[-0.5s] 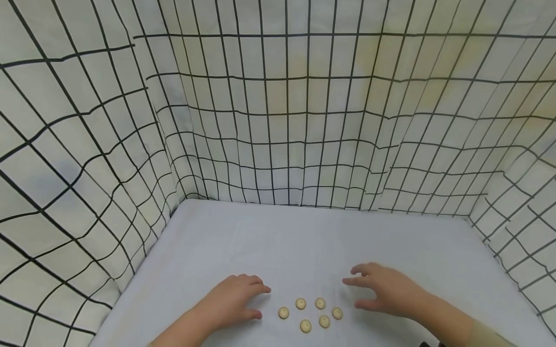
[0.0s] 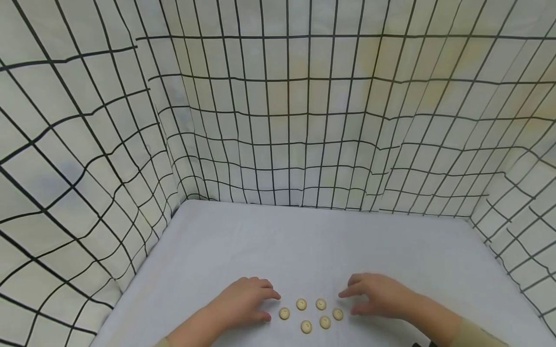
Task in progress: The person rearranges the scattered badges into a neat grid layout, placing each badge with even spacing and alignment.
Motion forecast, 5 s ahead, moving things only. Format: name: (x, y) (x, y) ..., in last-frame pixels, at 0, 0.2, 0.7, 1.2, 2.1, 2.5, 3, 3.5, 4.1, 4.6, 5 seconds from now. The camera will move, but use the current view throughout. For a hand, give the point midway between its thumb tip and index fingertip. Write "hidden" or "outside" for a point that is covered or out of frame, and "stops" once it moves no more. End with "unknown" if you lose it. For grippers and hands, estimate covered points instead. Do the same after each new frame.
round cream badge: (338, 314) (338, 314) (338, 314) (337, 314) (337, 315) (338, 316) (338, 314) (338, 303) (332, 281) (317, 261) (306, 247)
left hand: (264, 308) (265, 310) (272, 312) stops
right hand: (334, 306) (332, 311) (327, 315) (326, 314) (326, 314) (326, 314) (325, 313) (326, 304) (320, 282) (305, 261) (295, 248)

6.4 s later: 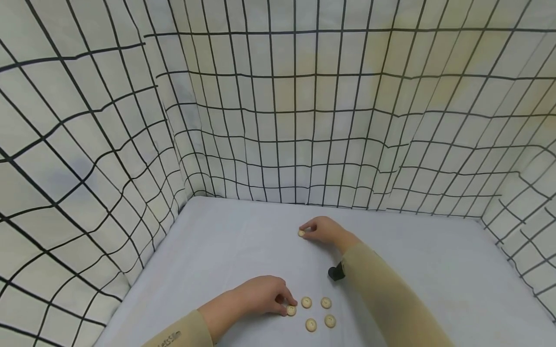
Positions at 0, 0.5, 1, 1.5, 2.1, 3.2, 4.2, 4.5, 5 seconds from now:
round cream badge: (326, 303) (326, 303) (326, 303) (326, 303) (326, 303) (326, 303) (326, 300) (325, 295) (327, 282)
right hand: (290, 233) (292, 233) (296, 242) (305, 256) (315, 285) (312, 302) (313, 300) (312, 296) (314, 283)

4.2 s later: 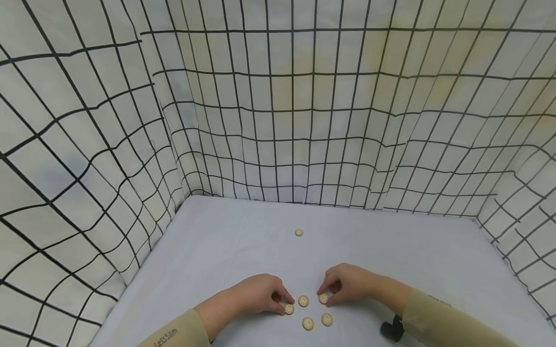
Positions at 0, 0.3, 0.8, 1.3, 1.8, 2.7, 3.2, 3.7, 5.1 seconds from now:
round cream badge: (323, 299) (322, 294) (324, 281) (325, 265) (324, 251) (322, 234) stops
right hand: (310, 299) (310, 295) (312, 282) (312, 266) (312, 253) (310, 235) (311, 233) (311, 233) (313, 240)

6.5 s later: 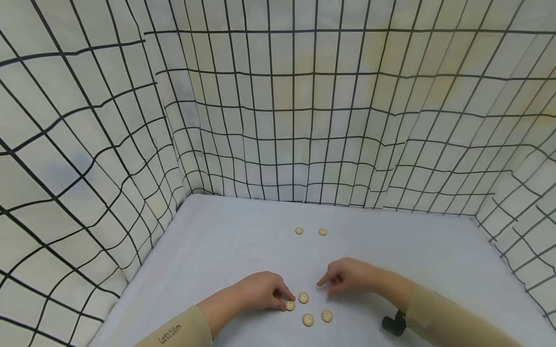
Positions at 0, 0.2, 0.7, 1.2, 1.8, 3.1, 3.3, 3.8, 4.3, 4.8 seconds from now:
round cream badge: (327, 315) (327, 315) (327, 315) (326, 316) (327, 316) (338, 272) (340, 266) (346, 250) (345, 242) (347, 235)
right hand: (311, 290) (312, 302) (313, 313) (313, 315) (313, 316) (325, 273) (327, 266) (332, 251) (334, 242) (334, 236)

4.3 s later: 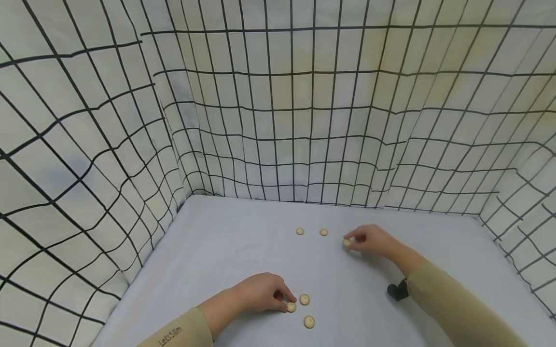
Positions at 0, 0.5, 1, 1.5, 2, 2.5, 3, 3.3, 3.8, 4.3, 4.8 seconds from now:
right hand: (335, 243) (335, 236) (336, 234) (335, 234) (335, 233) (335, 233) (336, 233) (336, 233) (337, 234) (336, 241) (326, 258)

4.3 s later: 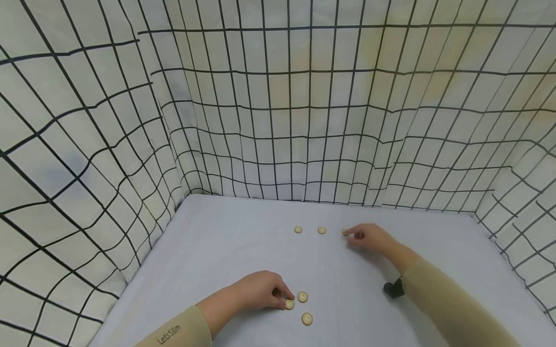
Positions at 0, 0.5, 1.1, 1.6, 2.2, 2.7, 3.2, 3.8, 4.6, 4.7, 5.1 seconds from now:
round cream badge: (302, 297) (302, 297) (302, 297) (302, 297) (302, 297) (302, 298) (303, 298) (304, 293) (323, 269) (326, 266) (337, 254)
right hand: (334, 239) (324, 256) (307, 280) (295, 292) (291, 296) (291, 296) (291, 296) (293, 292) (312, 270) (315, 267) (325, 255)

